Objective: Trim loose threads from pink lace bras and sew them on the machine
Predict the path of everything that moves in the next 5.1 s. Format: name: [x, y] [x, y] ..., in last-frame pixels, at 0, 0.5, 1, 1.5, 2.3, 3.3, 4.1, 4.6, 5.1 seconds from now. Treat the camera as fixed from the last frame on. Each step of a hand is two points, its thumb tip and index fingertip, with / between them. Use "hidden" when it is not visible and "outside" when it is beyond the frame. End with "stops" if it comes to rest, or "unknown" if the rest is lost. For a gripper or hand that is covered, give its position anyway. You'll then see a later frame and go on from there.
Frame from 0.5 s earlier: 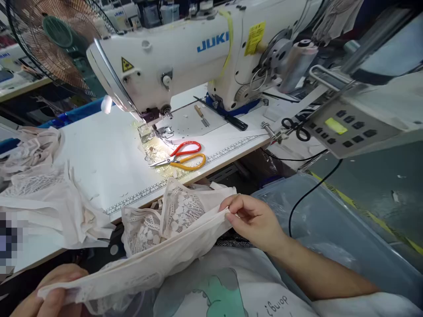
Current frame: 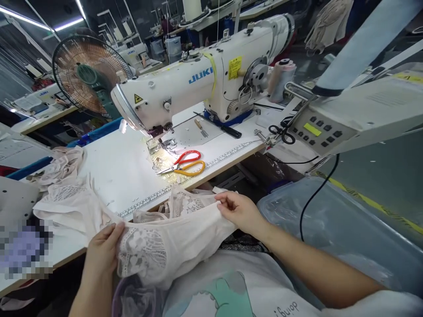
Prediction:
scissors with red and yellow handles: [183, 165] [183, 165] [188, 178] [194, 195] [179, 201] [189, 197] [187, 216] [187, 228] [191, 219]
pink lace bra panel: [171, 242] [169, 230] [150, 226] [139, 227] [138, 234] [146, 235] [154, 238] [146, 236] [147, 240]
left hand: [124, 225]/[118, 231] [130, 211]/[125, 216] [126, 204]/[123, 221] [145, 198]/[130, 212] [145, 200]/[140, 214] [137, 202]/[134, 218] [135, 212]/[138, 217] [128, 212]/[133, 219] [117, 231]/[122, 232]
right hand: [219, 205]/[215, 201] [216, 194]/[210, 192] unknown

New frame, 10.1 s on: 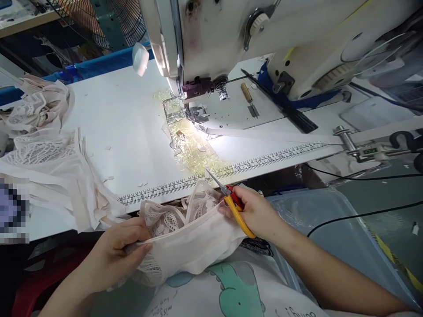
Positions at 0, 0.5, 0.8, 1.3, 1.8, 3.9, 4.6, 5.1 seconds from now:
scissors with red and yellow handles: [231, 203] [251, 205] [277, 187] [241, 139] [259, 120] hidden [200, 240] [209, 227]
pink lace bra panel: [185, 245] [193, 244] [186, 217] [177, 186] [171, 187] [127, 252] [135, 221] [134, 222]
left hand: [148, 241]/[146, 256] [145, 245]/[144, 257] [147, 210]/[145, 218] [159, 165]/[155, 173] [156, 165]/[151, 175] [75, 241]/[100, 212] [87, 247]/[92, 221] [69, 251]/[81, 253]
right hand: [220, 209]/[230, 207] [229, 210]/[240, 209] [247, 185]/[258, 186] [232, 146]/[232, 145] [244, 127]/[263, 128] unknown

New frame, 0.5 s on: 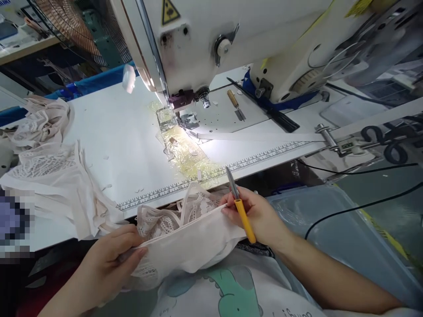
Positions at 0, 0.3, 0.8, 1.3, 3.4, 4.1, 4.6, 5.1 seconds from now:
scissors with red and yellow handles: [239, 204] [258, 185] [227, 143] [242, 124] hidden [186, 237] [191, 223] [197, 188]
pink lace bra panel: [186, 245] [176, 218] [170, 191] [165, 192] [120, 249] [127, 221] [124, 221] [131, 228]
left hand: [141, 248]/[141, 261] [139, 213]/[139, 222] [152, 171]/[149, 179] [149, 172]/[146, 181] [73, 240]/[96, 216] [83, 245]/[88, 222] [68, 248]/[77, 247] [75, 236]/[70, 237]
right hand: [220, 210]/[230, 208] [232, 185]/[242, 186] [220, 149]/[220, 149] [230, 132]/[246, 132] unknown

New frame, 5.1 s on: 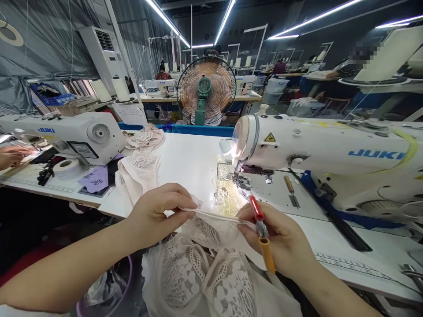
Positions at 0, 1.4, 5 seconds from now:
scissors with red and yellow handles: [262, 232] [246, 259] hidden
pink lace bra panel: [213, 229] [208, 226] [223, 281]
left hand: [190, 212]/[200, 211] [186, 229]/[189, 220] [208, 259]/[208, 261]
right hand: [247, 229]/[242, 227] [244, 244]/[235, 243] unknown

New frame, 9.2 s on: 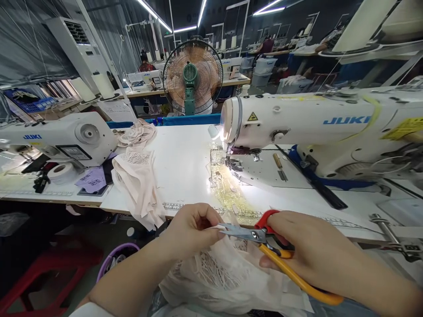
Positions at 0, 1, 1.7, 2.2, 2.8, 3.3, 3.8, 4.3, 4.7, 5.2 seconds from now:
scissors with red and yellow handles: [272, 244] [274, 248] [274, 251] [271, 259] [266, 268] [260, 240] [256, 241] [257, 245] stops
left hand: [231, 232]/[217, 231] [233, 234]/[221, 229] [234, 232]/[220, 228] [229, 229]/[220, 226] [220, 230]/[213, 215] [226, 233]/[222, 216] [221, 228]/[215, 229] [230, 231]/[221, 224] [231, 234]/[226, 232] [237, 236]/[230, 235]
right hand: [256, 258]/[281, 247] [257, 258]/[283, 256] [258, 257]/[283, 261] unknown

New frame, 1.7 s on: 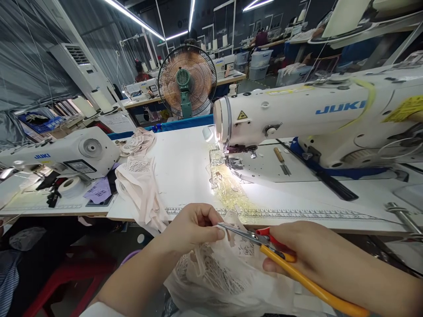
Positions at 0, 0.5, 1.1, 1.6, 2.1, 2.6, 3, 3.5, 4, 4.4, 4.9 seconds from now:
scissors with red and yellow handles: [276, 251] [273, 259] [269, 270] [259, 241] [255, 242] [256, 246] [257, 248] [255, 249] [282, 246] [286, 251] [285, 253]
left hand: [230, 235]/[218, 231] [224, 231]/[216, 228] [216, 233]/[209, 219] [224, 236]/[217, 219] [218, 231]/[211, 232] [225, 233]/[218, 226] [227, 237]/[224, 234] [232, 238]/[226, 237] [230, 238]/[229, 239] [230, 237]/[228, 241] [231, 241]/[229, 242]

